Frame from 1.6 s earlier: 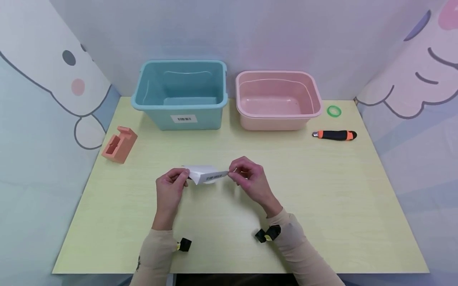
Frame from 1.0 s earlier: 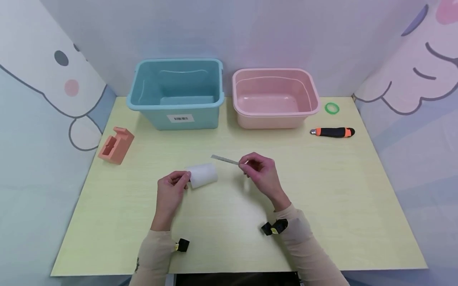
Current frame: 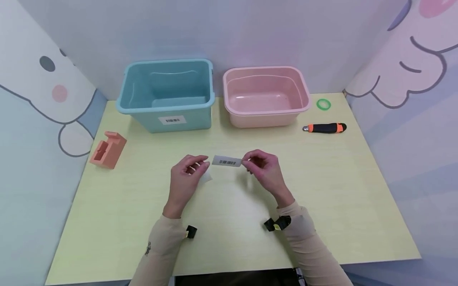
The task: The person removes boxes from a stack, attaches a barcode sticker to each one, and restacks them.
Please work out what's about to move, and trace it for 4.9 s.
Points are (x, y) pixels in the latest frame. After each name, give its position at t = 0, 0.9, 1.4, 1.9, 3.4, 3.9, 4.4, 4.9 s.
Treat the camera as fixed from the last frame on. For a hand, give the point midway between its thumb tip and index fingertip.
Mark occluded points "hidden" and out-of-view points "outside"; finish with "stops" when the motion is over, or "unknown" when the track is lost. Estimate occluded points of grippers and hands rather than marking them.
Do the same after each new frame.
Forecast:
white barcode sticker: (227, 161) (243, 157) (241, 149) (247, 145) (267, 123) stops
left hand: (207, 162) (227, 162) (228, 154) (235, 149) (258, 127) stops
right hand: (243, 163) (258, 157) (257, 151) (259, 149) (278, 126) (276, 124) (278, 122) (281, 123)

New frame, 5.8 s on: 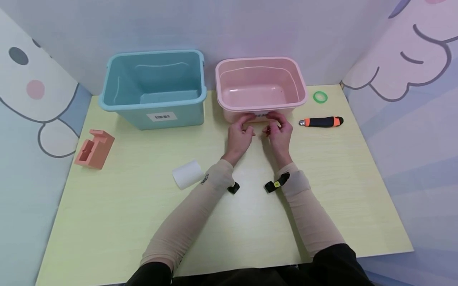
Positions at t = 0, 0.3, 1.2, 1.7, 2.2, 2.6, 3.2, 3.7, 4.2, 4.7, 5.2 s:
left hand: (254, 120) (256, 122) (255, 122) (256, 120) (247, 122) (228, 127) (202, 132) (180, 143) (164, 148) (147, 152) (138, 147)
right hand: (271, 117) (271, 119) (270, 120) (275, 117) (275, 122) (264, 128) (256, 137) (256, 152) (255, 154) (255, 145) (261, 117)

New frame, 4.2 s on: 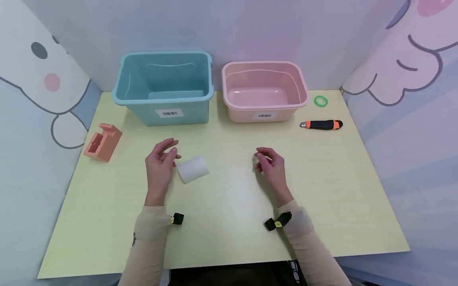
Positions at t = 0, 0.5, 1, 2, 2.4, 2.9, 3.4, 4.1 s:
left hand: (172, 143) (155, 146) (146, 142) (125, 114) (107, 97) stops
right hand: (258, 152) (258, 143) (265, 116) (264, 108) (263, 108) (280, 106) (301, 103) unknown

